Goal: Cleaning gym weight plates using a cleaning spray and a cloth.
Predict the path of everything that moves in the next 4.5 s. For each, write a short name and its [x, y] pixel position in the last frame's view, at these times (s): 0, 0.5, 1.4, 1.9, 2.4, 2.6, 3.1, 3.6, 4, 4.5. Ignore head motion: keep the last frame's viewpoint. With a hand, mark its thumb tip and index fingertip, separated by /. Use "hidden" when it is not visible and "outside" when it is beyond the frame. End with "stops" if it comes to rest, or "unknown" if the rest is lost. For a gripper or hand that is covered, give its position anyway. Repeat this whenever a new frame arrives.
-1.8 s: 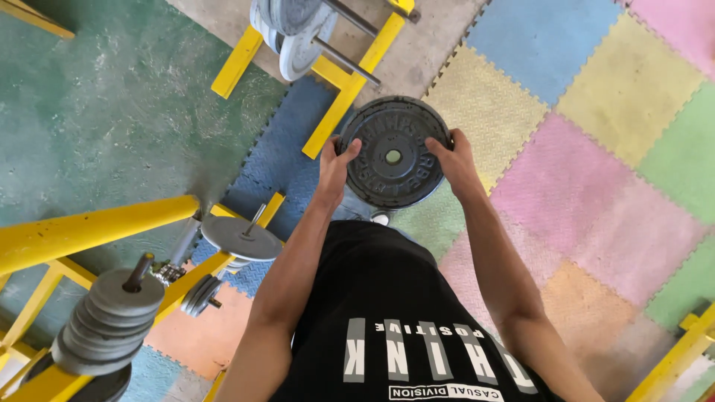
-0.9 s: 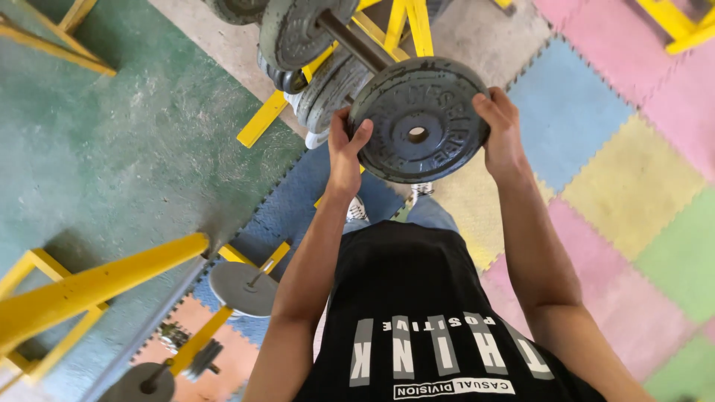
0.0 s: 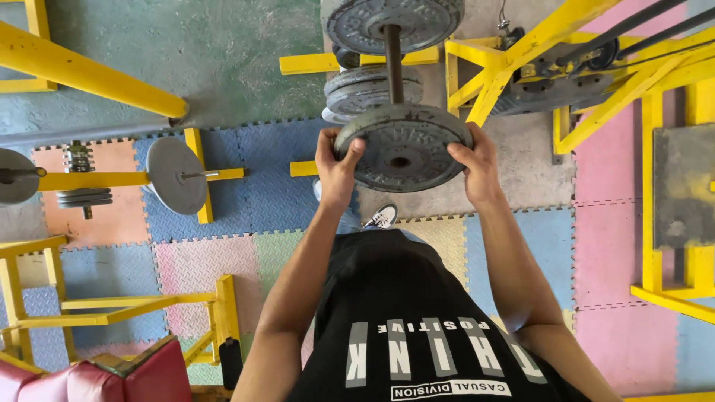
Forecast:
large dark gray weight plate: [402, 151] [406, 142] [409, 75] [414, 74] [382, 81] stops
left hand: [362, 140]/[348, 139] [370, 144]/[341, 107] [363, 52]/[309, 10] [365, 51]/[316, 9] [352, 88]/[301, 72] [346, 121]/[295, 114] [285, 243]/[258, 244] [261, 357]/[261, 344] [279, 338]/[279, 332] [304, 284]/[305, 285]
right hand: [454, 146]/[452, 137] [449, 135]/[459, 95] [464, 25]/outside [476, 16]/outside [442, 72]/[446, 57] [407, 87]/[399, 78] [317, 180]/[309, 176] [287, 288]/[280, 286] [292, 273]/[289, 274] [310, 248]/[310, 247]

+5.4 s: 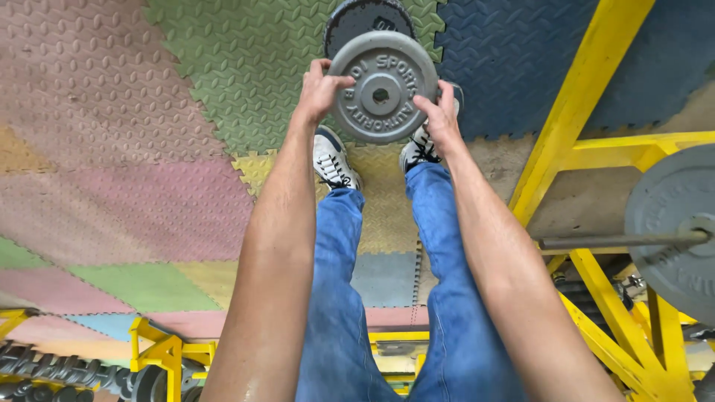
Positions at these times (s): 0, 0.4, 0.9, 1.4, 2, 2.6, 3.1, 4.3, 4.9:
gray 10 lb Sports Authority weight plate: [381, 90] [412, 179] hidden hidden hidden hidden hidden hidden hidden
left hand: [349, 81]/[329, 62] [366, 181]/[329, 133] unknown
right hand: [415, 98]/[432, 76] [476, 196]/[496, 165] unknown

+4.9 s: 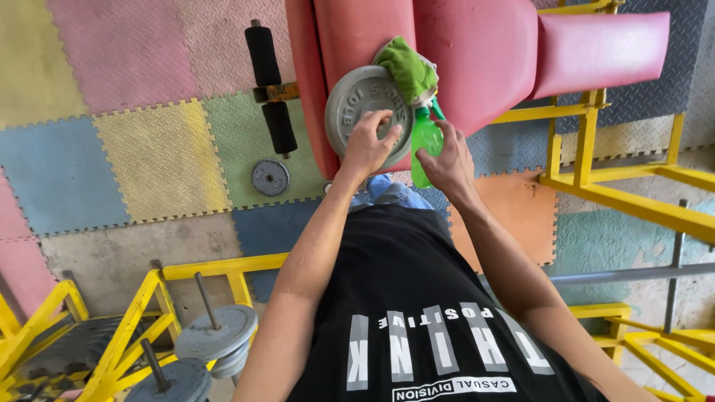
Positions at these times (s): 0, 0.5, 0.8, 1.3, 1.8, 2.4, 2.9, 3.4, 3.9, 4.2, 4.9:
green spray bottle: [426, 143] [366, 203] [318, 221] [334, 231] [393, 181] [455, 102] [448, 105] [441, 103] stops
green cleaning cloth: [409, 69] [409, 69] [409, 69] [409, 69] [409, 69] [409, 69] [409, 69] [390, 43] [386, 50] [346, 92] [360, 96]
left hand: [399, 129]/[389, 113] [362, 162]/[370, 155] [332, 176]/[338, 173] [358, 183]/[353, 184] [406, 123]/[399, 113] [442, 109]/[432, 94] [430, 116]/[416, 107] [400, 128]/[392, 118] [348, 137]/[339, 124] [327, 135]/[326, 123] [325, 134]/[326, 123]
right hand: [422, 149]/[440, 118] [360, 220]/[372, 184] [350, 217]/[349, 192] [430, 139]/[425, 132] [417, 163]/[412, 147] [445, 102]/[463, 89] [443, 78]/[459, 63] [404, 56]/[401, 39] [398, 66]/[408, 52] [362, 108]/[358, 84] [352, 121]/[344, 105]

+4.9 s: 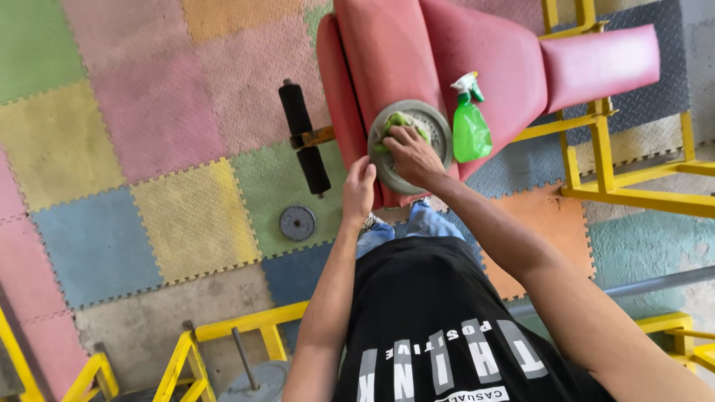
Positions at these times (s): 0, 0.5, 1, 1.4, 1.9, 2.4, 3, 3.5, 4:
green cleaning cloth: [400, 127] [397, 135] [395, 167] [388, 129] [368, 164] [391, 103] [413, 158] [417, 132] [414, 128]
left hand: [371, 165]/[369, 156] [363, 164]/[361, 157] [366, 167]/[364, 161] [364, 171]/[362, 164] [354, 178]/[350, 170] [357, 170]/[352, 162] [365, 152]/[362, 142] [379, 148]/[372, 137] [392, 157]/[377, 142]
right hand: [394, 150]/[386, 137] [395, 163]/[389, 149] [412, 186]/[395, 172] [394, 148]/[388, 138] [386, 179]/[370, 170] [394, 120]/[392, 105] [385, 176]/[373, 155] [418, 165]/[398, 156] [406, 143]/[413, 128]

